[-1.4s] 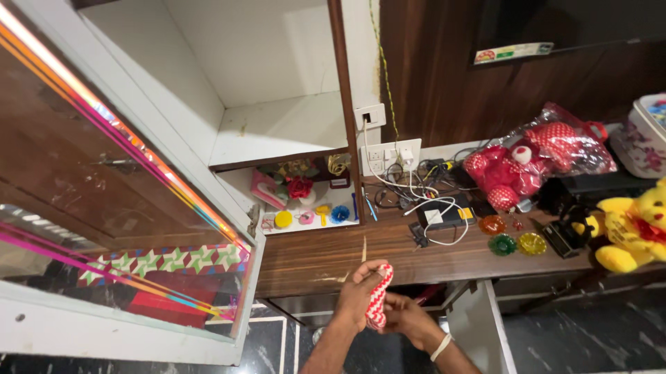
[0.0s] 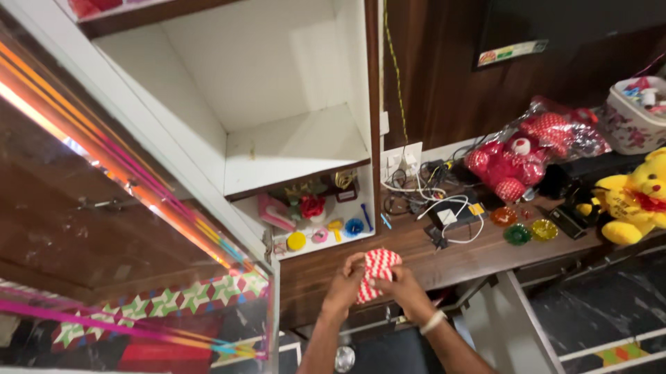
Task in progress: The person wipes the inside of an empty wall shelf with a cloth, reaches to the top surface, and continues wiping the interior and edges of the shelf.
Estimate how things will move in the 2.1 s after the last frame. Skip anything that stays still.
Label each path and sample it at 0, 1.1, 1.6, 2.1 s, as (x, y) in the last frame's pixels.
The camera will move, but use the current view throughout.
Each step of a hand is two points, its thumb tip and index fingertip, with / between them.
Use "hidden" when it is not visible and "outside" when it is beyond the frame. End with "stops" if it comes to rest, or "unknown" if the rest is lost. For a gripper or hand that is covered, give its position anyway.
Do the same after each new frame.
red and white zigzag cloth: (377, 274) (322, 281) (321, 295) (321, 295)
left hand: (362, 270)/(364, 261) (317, 265)/(300, 251) (300, 225)/(281, 202) (292, 76)/(271, 34)
right hand: (373, 283)/(374, 279) (302, 148)/(295, 138) outside outside

